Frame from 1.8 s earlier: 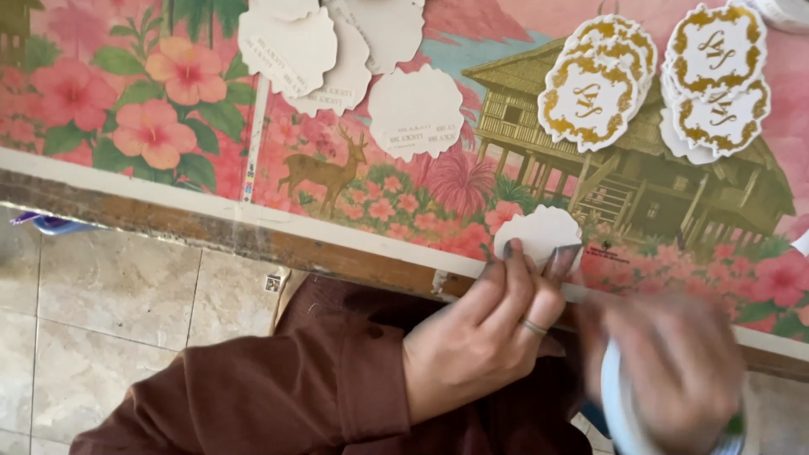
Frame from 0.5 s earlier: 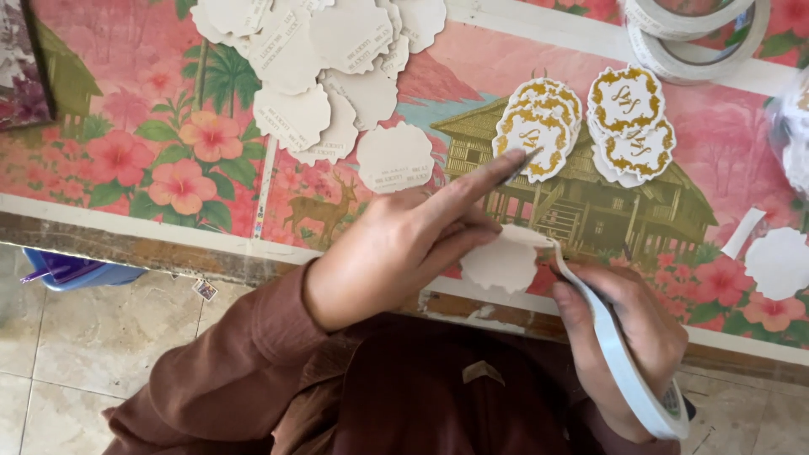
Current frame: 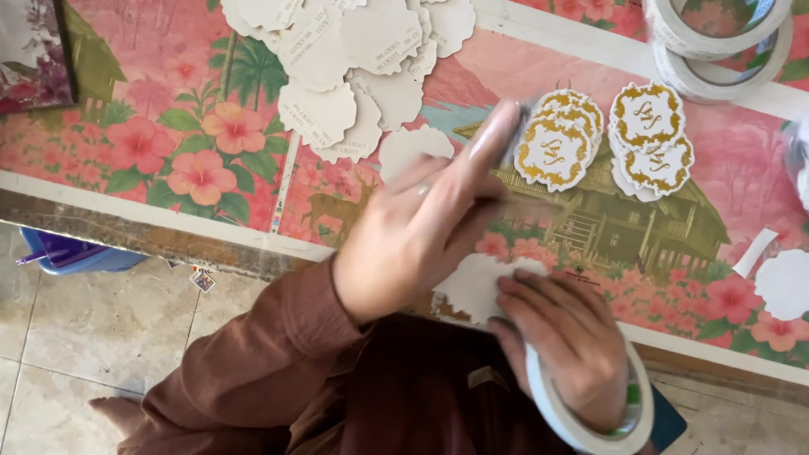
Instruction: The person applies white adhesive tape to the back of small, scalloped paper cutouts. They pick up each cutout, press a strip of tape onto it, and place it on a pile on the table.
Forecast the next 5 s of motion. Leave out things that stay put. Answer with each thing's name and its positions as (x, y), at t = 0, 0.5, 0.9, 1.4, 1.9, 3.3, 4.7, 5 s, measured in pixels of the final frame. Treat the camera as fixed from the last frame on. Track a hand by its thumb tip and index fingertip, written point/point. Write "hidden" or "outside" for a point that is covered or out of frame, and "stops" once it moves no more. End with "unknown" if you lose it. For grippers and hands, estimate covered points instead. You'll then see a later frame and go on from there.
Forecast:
white adhesive tape roll: (588, 398) (647, 399) (619, 390) (618, 395) (568, 440) (699, 425) (650, 427) (673, 432)
scalloped paper cutout: (470, 286) (508, 260) (512, 258) (517, 267) (517, 274) (392, 178) stops
scalloped paper cutout: (521, 278) (545, 268) (546, 247) (558, 258) (558, 258) (544, 296) (545, 297) (535, 318)
left hand: (501, 190)/(499, 125) (480, 299)/(518, 278) (497, 299)/(527, 266) (492, 318)/(530, 288) (523, 335)/(527, 285) (524, 329)/(561, 312) (531, 352)/(560, 311) (523, 363)/(565, 348)
right hand: (493, 316)/(499, 298) (566, 305)/(567, 304) (538, 302)/(537, 311) (544, 313)/(581, 272) (545, 420)/(531, 406) (613, 346)/(618, 299) (572, 338)/(585, 316) (638, 351)/(662, 344)

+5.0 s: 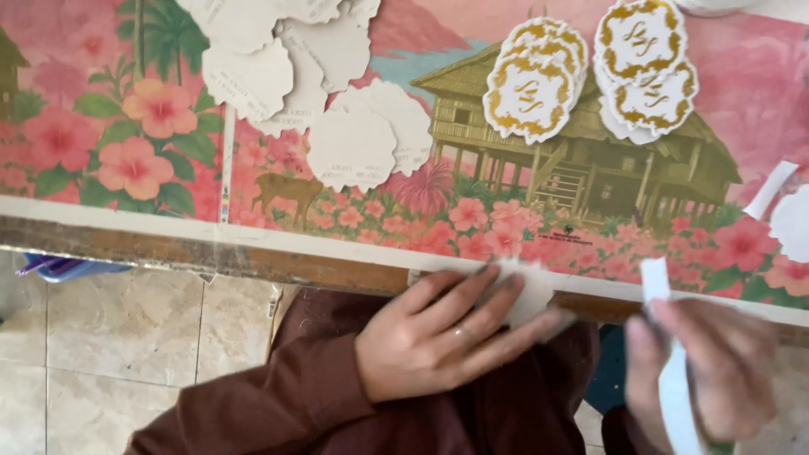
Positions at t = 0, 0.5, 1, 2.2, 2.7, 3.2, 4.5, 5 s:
white adhesive tape roll: (683, 398) (685, 347) (686, 350) (712, 362) (694, 335) (711, 366) (663, 393) (686, 379)
scalloped paper cutout: (397, 124) (397, 124) (347, 67) hidden hidden hidden hidden hidden
scalloped paper cutout: (351, 148) (351, 148) (302, 74) hidden hidden hidden hidden hidden
scalloped paper cutout: (521, 288) (469, 216) hidden hidden hidden hidden hidden hidden
scalloped paper cutout: hidden hidden hidden (534, 125) (535, 242) (504, 233) (531, 229) (550, 237)
left hand: (510, 338)/(556, 319) (453, 233)/(387, 106) (336, 93)/(312, 5) (510, 182)/outside (476, 289)/(444, 187) (473, 265)/(532, 267) (514, 256)/(574, 219) (548, 273)/(600, 192)
right hand: (642, 313)/(669, 303) (631, 235)/(643, 231) (636, 241)/(644, 231) (668, 248)/(682, 234) (573, 257)/(580, 254) (606, 289)/(594, 244) (610, 309)/(618, 303) (601, 275)/(614, 252)

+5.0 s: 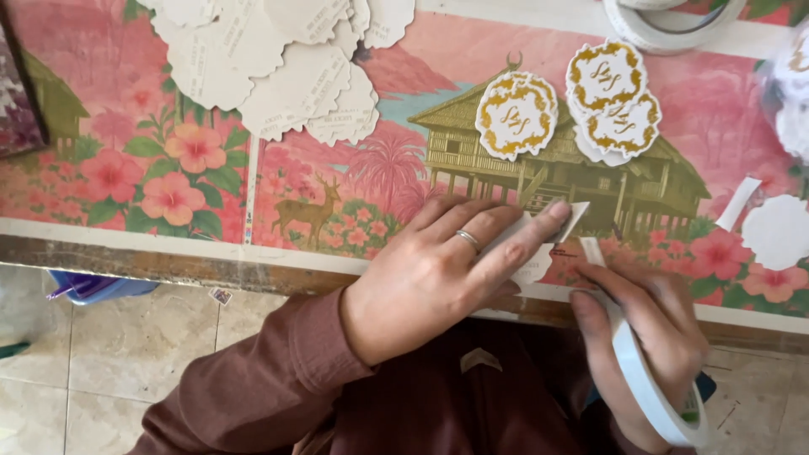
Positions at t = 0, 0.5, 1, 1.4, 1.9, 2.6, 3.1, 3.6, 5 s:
white adhesive tape roll: (655, 379) (658, 355) (664, 357) (715, 385) (647, 363) (627, 407) (655, 411) (635, 384) (619, 377)
scalloped paper cutout: (525, 253) (538, 262) (365, 142) (358, 147) stops
scalloped paper cutout: hidden (561, 268) (542, 264) (511, 252) (519, 243) (521, 243) (510, 253) (525, 207) (368, 118)
scalloped paper cutout: hidden hidden (496, 239) (493, 232) (494, 230) (494, 230) (493, 245) (493, 260) (496, 249)
left hand: (527, 286)/(558, 214) (545, 287)/(571, 220) (376, 187)/(353, 85) (490, 287)/(518, 249) (482, 301)/(524, 277) (527, 313)/(544, 262) (526, 261)/(575, 241) (498, 197)/(489, 109) (499, 322)/(499, 266)
right hand: (576, 286)/(587, 266) (541, 285)/(564, 301) (557, 281)/(571, 313) (627, 278)/(641, 259) (557, 278)/(546, 247) (558, 322)/(561, 329) (601, 314)/(606, 312) (565, 288)/(574, 276) (554, 267)/(548, 258)

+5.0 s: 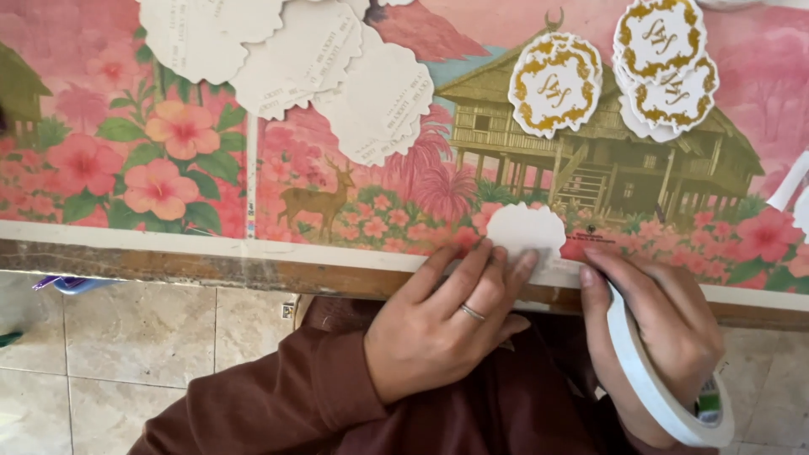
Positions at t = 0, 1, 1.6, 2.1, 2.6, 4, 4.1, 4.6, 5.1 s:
white adhesive tape roll: (670, 379) (685, 381) (687, 366) (660, 347) (674, 328) (701, 361) stops
scalloped paper cutout: (525, 238) (517, 243) (347, 90) (347, 90) (347, 90) hidden hidden hidden hidden
scalloped paper cutout: hidden hidden (512, 223) (513, 224) (516, 229) (381, 147) stops
left hand: (532, 319)/(533, 259) (500, 219)/(597, 232) (477, 268)/(519, 236) (496, 256)/(522, 208) (492, 278)/(537, 249) (539, 111)/(610, 10) (535, 118)/outside (503, 139)/outside (521, 123)/outside
right hand: (592, 257)/(585, 247) (599, 277)/(631, 253) (559, 300)/(554, 265) (550, 256)/(544, 261) (540, 246)/(535, 236) (634, 256)/(648, 240) (629, 252)/(645, 239) (627, 252)/(632, 243) (625, 251)/(629, 243)

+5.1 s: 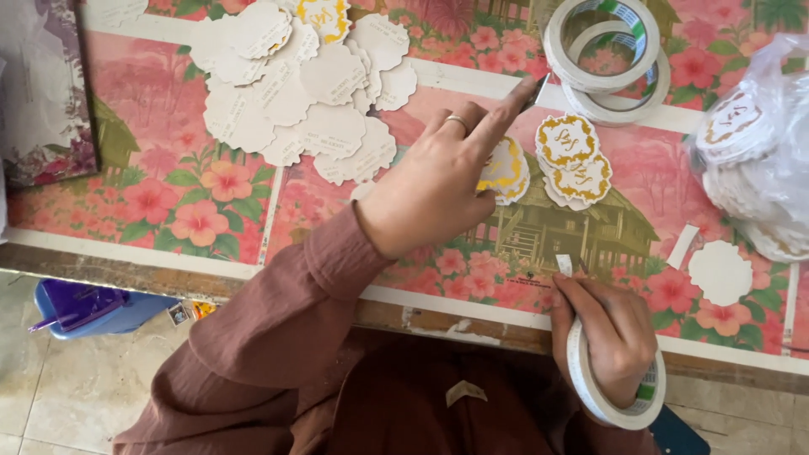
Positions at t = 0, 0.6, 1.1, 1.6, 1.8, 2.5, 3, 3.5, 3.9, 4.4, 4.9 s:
white adhesive tape roll: (614, 373) (678, 353) (625, 309) outside outside (587, 386) (718, 439) (618, 371) (632, 370) (639, 382) (632, 405)
stack of gold-printed paper cutouts: (501, 171) (505, 179) (506, 179) (511, 176) (515, 177) (505, 169) (514, 228) (521, 265) (529, 260) (537, 266) (567, 271)
left hand: (475, 188)/(533, 82) (488, 201)/(529, 124) (470, 194)/(542, 118) (478, 197)/(560, 118) (488, 198)/(567, 119) (500, 208)/(544, 90) (518, 265)/(546, 166) (523, 288)/(534, 206) (519, 281)/(532, 208) (534, 296)/(526, 199) (563, 306)/(550, 215)
right hand: (556, 287)/(558, 280) (643, 309)/(634, 231) (547, 237)/(544, 209) (781, 392)/(755, 383) (804, 445)/outside (551, 365)/(542, 365) (626, 419)/(599, 396) (534, 305)/(542, 283) (557, 300)/(556, 289) (558, 308)/(561, 294) (593, 310)/(579, 272)

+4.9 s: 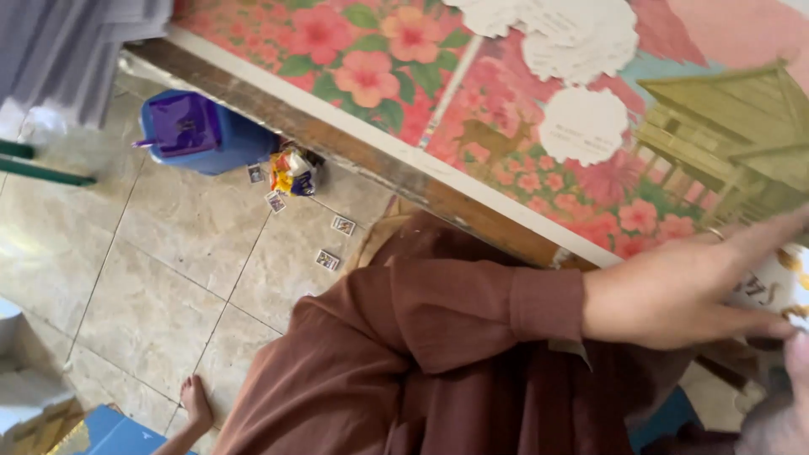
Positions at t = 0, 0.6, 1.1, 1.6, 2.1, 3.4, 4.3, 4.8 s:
stack of gold-printed paper cutouts: (777, 284) (707, 311) (715, 299) (692, 228) (737, 162) stops
scalloped paper cutout: hidden hidden hidden (743, 304) (804, 295) (704, 261) (689, 268) (635, 262)
left hand: (773, 323)/outside (700, 320)/(727, 234) (677, 299)/(725, 199) (716, 230)/(777, 137) (799, 247)/outside (665, 282)/(734, 276) (692, 345)/(724, 284) (626, 295)/(681, 294)
right hand: (797, 340)/(776, 288) (761, 372)/(764, 363) outside/(799, 380) (798, 353)/(781, 353) outside (722, 333)/(761, 296) (745, 292)/(757, 288) (793, 353)/outside

